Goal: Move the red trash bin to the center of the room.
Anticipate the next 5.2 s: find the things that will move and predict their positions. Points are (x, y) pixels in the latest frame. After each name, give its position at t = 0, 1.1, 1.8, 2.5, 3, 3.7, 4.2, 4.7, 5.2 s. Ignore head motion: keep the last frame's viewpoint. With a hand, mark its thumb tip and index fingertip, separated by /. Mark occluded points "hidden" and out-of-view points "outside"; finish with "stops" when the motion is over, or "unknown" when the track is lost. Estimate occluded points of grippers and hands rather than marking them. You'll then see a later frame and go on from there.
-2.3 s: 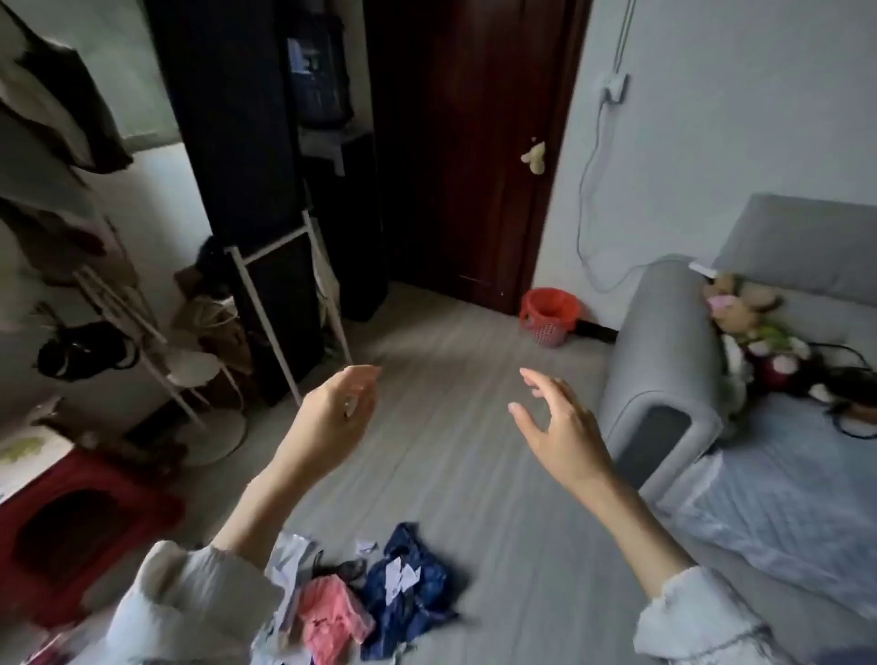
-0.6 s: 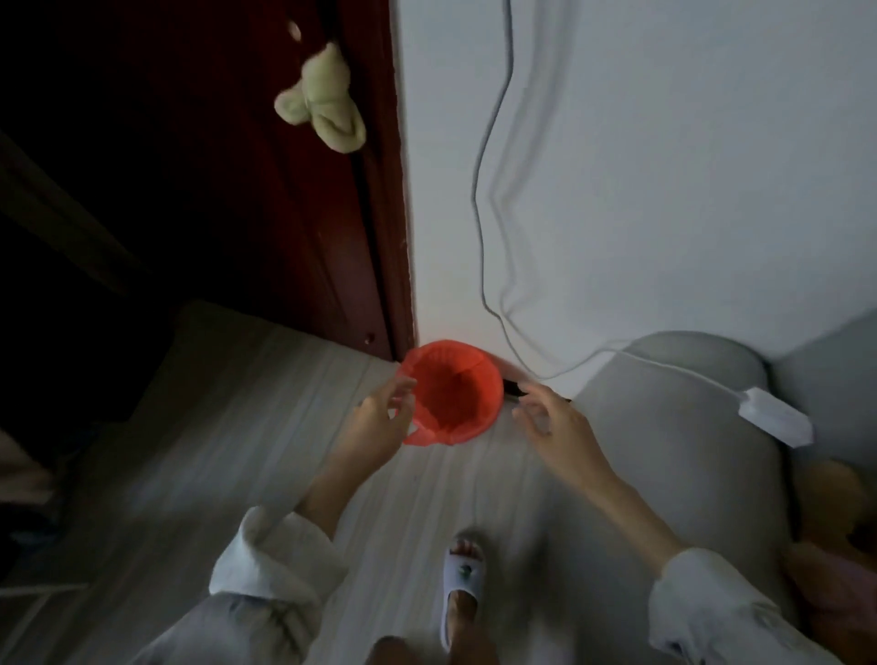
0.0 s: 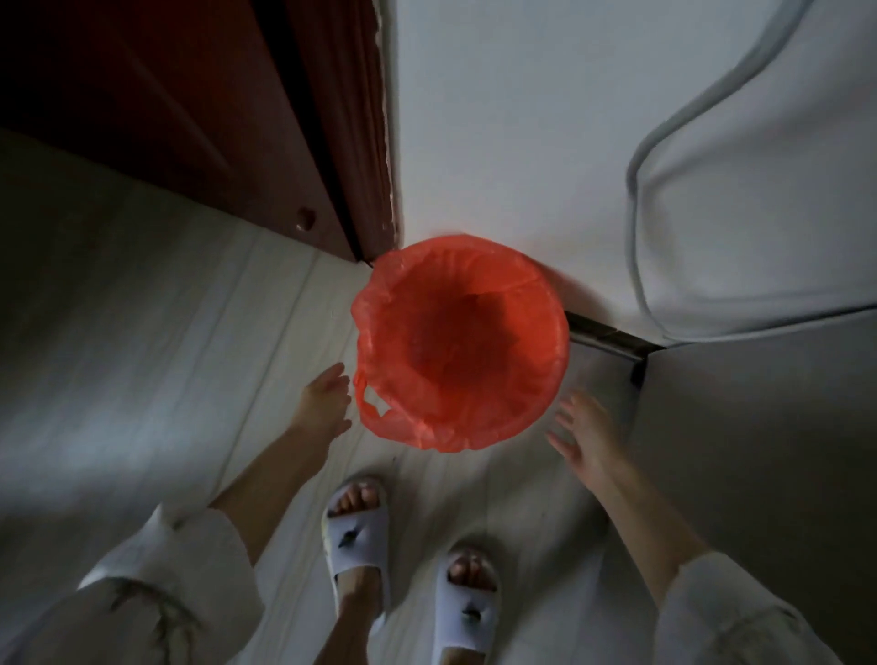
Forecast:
red trash bin: (460, 343) (300, 415) hidden hidden hidden hidden hidden hidden outside
left hand: (346, 389)/(348, 368) (46, 548)/(44, 527) unknown
right hand: (566, 393)/(560, 386) (440, 484)/(436, 476) unknown

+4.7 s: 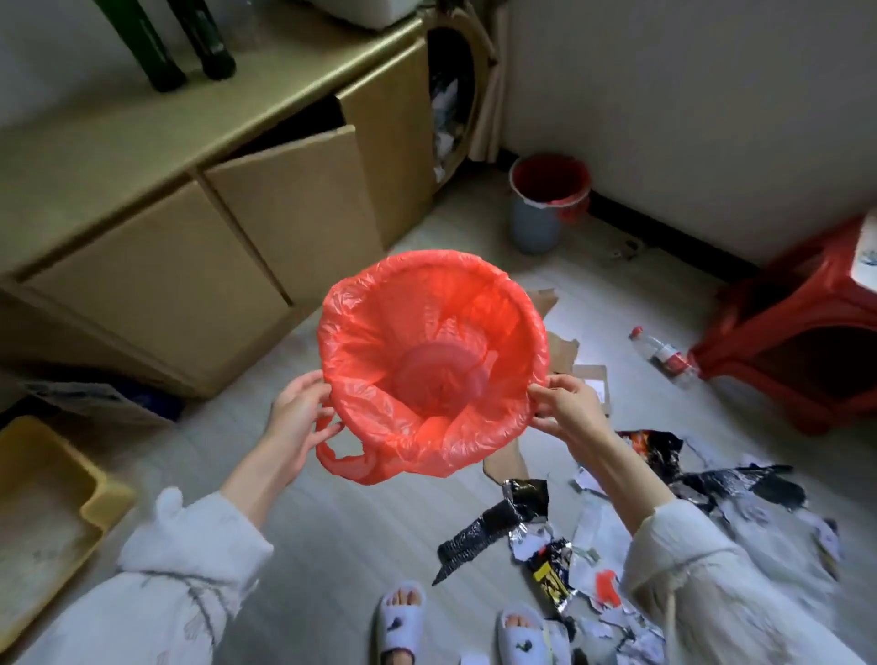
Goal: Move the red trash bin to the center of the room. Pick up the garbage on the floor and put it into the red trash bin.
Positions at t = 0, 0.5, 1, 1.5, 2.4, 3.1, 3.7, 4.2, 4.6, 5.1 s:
red trash bin: (433, 363) (437, 455) (436, 449) stops
black bubble wrap strip: (474, 539) (474, 539) (474, 539) (474, 539) (474, 539) (474, 539) (473, 530) (505, 512) (500, 510) (492, 527)
black and yellow snack wrapper: (551, 572) (551, 572) (551, 572) (551, 572) (551, 572) (547, 584) (515, 526) (506, 530) (496, 510) hidden
small white paper scrap: (529, 543) (529, 543) (529, 543) (529, 543) (529, 543) (529, 543) (529, 543) (526, 560) (540, 559) (529, 504)
left hand: (332, 386)/(333, 367) (385, 474)/(385, 467) (388, 476)/(391, 471) (525, 572)/(534, 568) (545, 606)/(564, 577) (535, 587)/(556, 561) (512, 541)/(508, 527) (491, 534)/(497, 521) (490, 515)/(500, 511) (476, 521)/(498, 514)
right hand: (529, 387)/(530, 384) (487, 482)/(487, 482) (502, 499)/(504, 494) (555, 600)/(550, 592) (591, 614)/(596, 598) (558, 598)/(561, 609) (553, 570)/(556, 550) (527, 568)/(536, 556) (543, 563)/(549, 556) (534, 509)/(537, 506)

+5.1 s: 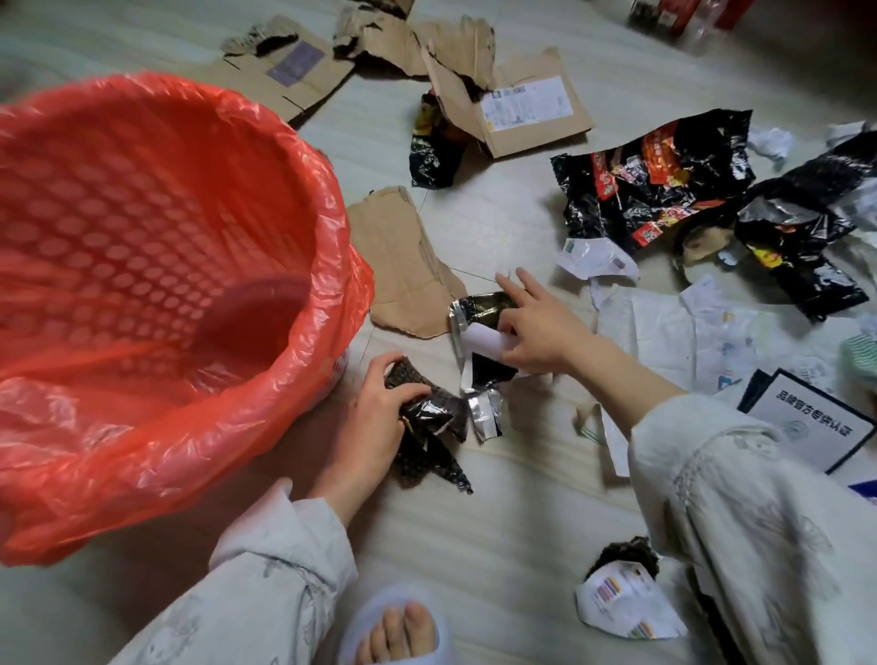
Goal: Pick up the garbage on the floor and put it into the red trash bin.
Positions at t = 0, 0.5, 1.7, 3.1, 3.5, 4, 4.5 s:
black bubble wrap strip: (425, 418) (434, 426) (444, 450) outside (130, 420) hidden hidden
black and yellow snack wrapper: hidden hidden hidden hidden (297, 411) (396, 492) (396, 492)
black foil wrapper: (482, 343) (500, 400) (534, 472) (189, 183) (352, 290) (419, 350) (377, 413)
small white paper scrap: (485, 341) (510, 365) hidden hidden hidden hidden hidden
left hand: (378, 420)/(425, 384) (404, 428)/(420, 387) (401, 426)/(402, 371) (156, 264)/(126, 249) (295, 363)/(246, 302) (279, 369)/(313, 334) (263, 360)/(272, 252)
right hand: (499, 345)/(504, 339) (533, 385)/(522, 352) (518, 521)/(526, 408) (201, 220)/(222, 182) (339, 314)/(374, 311) (456, 378)/(470, 343) (409, 390)/(414, 312)

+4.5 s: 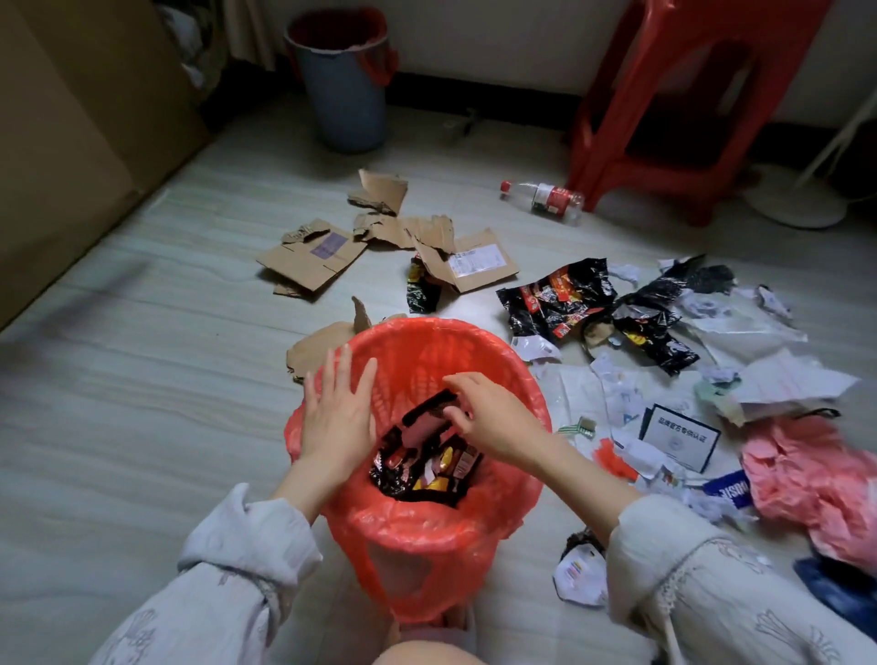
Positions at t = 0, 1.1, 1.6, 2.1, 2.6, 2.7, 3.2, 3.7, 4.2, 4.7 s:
white paper piece: outside outside outside outside (561, 623) (574, 618) (572, 610) (576, 601) stops
torn black plastic scrap: hidden (674, 602) (659, 593) (698, 577) (701, 580) (691, 564) (659, 547) (693, 520) outside outside
curled white paper scrap: hidden (822, 662) (822, 662) (822, 662) (822, 662) (822, 662) (822, 662) (822, 662) (809, 648) (798, 657)
left hand: (364, 403)/(370, 349) outside/(614, 598) outside outside/(580, 652) (577, 658)/(587, 574) (588, 653)/(594, 571) (582, 644)/(594, 574) (585, 630)/(595, 564) stops
right hand: (444, 404)/(441, 371) outside/(656, 610) outside/(622, 611) (644, 653)/(660, 575) (639, 641)/(665, 575) (630, 627)/(656, 563) (654, 591)/(659, 537) (726, 528)/(717, 528) outside outside/(783, 651)

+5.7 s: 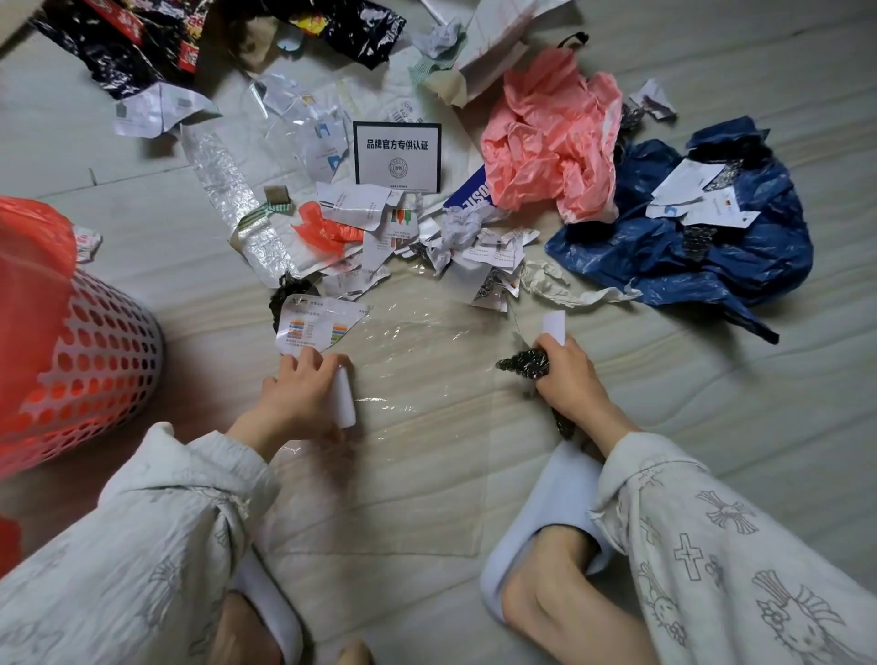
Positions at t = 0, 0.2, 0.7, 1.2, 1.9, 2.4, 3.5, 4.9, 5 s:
white paper piece: (341, 398) (341, 399) (347, 399) (331, 326) (307, 291) (363, 294) outside outside outside
torn black plastic scrap: (532, 367) (543, 311) (520, 315) (447, 292) (474, 344) (484, 350) outside outside outside
white label with colored stripes: (317, 324) (317, 324) (317, 324) (337, 299) hidden hidden hidden hidden hidden
curled white paper scrap: (552, 326) (580, 269) (539, 266) (474, 231) (486, 295) (493, 299) outside hidden hidden
left hand: (345, 435)/(346, 360) (343, 436)/(344, 360) (353, 416)/(337, 356) (351, 322)/(310, 295) (323, 275)/(291, 260) (389, 281)/(362, 270) unknown
right hand: (543, 373)/(536, 348) (557, 318)/(551, 289) (543, 313)/(535, 289) (469, 286)/(454, 254) (502, 340)/(478, 310) (512, 343)/(487, 321) outside (396, 339)/(407, 272) (418, 361)/(430, 295)

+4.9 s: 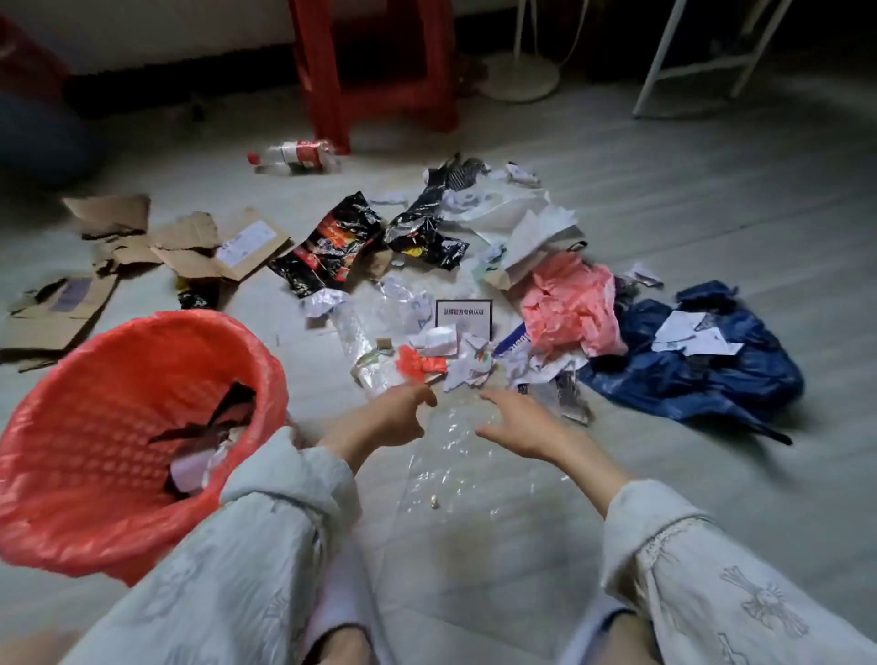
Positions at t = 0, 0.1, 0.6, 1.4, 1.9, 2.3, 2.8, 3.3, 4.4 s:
clear plastic film: (459, 473) (459, 473) (485, 464) (482, 439) (492, 416) (484, 430) (487, 395) (477, 384) (486, 371)
left hand: (421, 427)/(434, 395) (425, 443)/(437, 403) (438, 516)/(461, 464) (456, 422)/(456, 411) (485, 433)/(489, 395) (478, 401)/(451, 345) (506, 430)/(476, 373) (449, 389)/(475, 374) (495, 385)/(484, 352)
right hand: (473, 426)/(478, 386) (486, 449)/(492, 405) (492, 511)/(512, 441) (500, 414)/(503, 419) (487, 375)/(490, 386) (494, 399)/(485, 391) (486, 380)/(481, 370) (483, 375)/(480, 374) (490, 389)/(496, 376)

